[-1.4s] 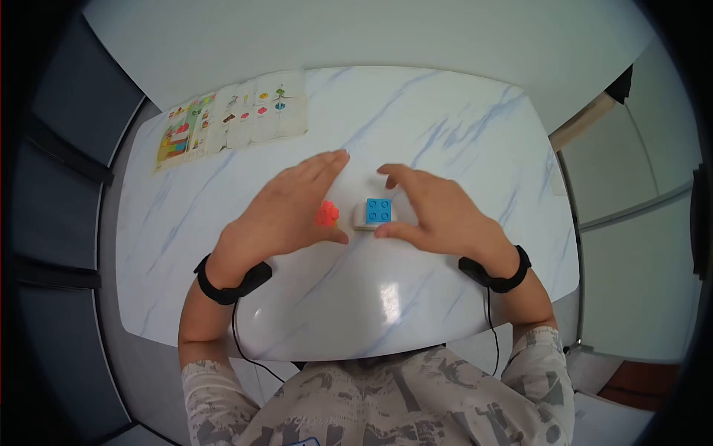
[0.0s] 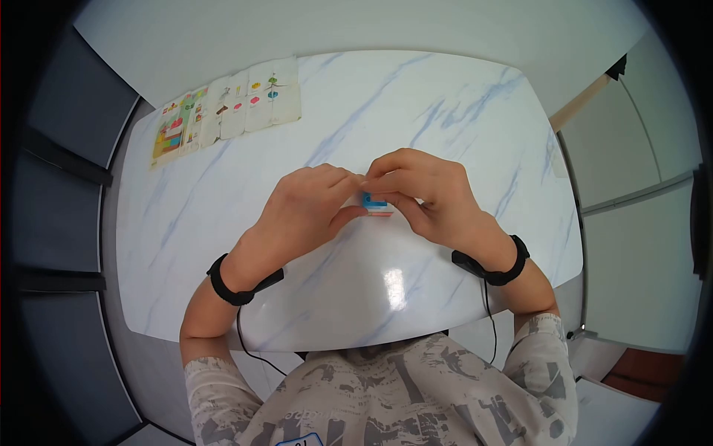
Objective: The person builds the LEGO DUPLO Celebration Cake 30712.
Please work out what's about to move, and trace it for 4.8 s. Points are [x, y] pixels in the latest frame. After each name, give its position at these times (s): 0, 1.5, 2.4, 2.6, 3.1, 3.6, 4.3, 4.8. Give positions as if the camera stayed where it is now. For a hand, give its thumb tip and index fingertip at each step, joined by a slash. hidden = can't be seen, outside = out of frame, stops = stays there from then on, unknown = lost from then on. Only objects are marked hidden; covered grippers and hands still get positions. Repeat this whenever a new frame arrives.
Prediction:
toy brick cake with blue top block: [375, 205] [371, 200] [366, 179] stops
white toy candle with yellow flame: hidden [376, 183] [369, 157] stops
pink flower on a yellow-green brick: hidden [329, 202] [325, 186] stops
left hand: [357, 214]/[363, 183] [339, 212]/[339, 181] [330, 209]/[335, 163] [304, 224]/[306, 161] [291, 247]/[290, 191] [277, 290]/[271, 228] [269, 334]/[259, 300] [289, 366]/[283, 354]
right hand: [386, 192]/[368, 187] [386, 221]/[383, 180] [381, 202]/[388, 173] [411, 212]/[410, 154] [417, 220]/[413, 160] [416, 218]/[414, 162] [418, 218]/[414, 161] [454, 240]/[473, 96]

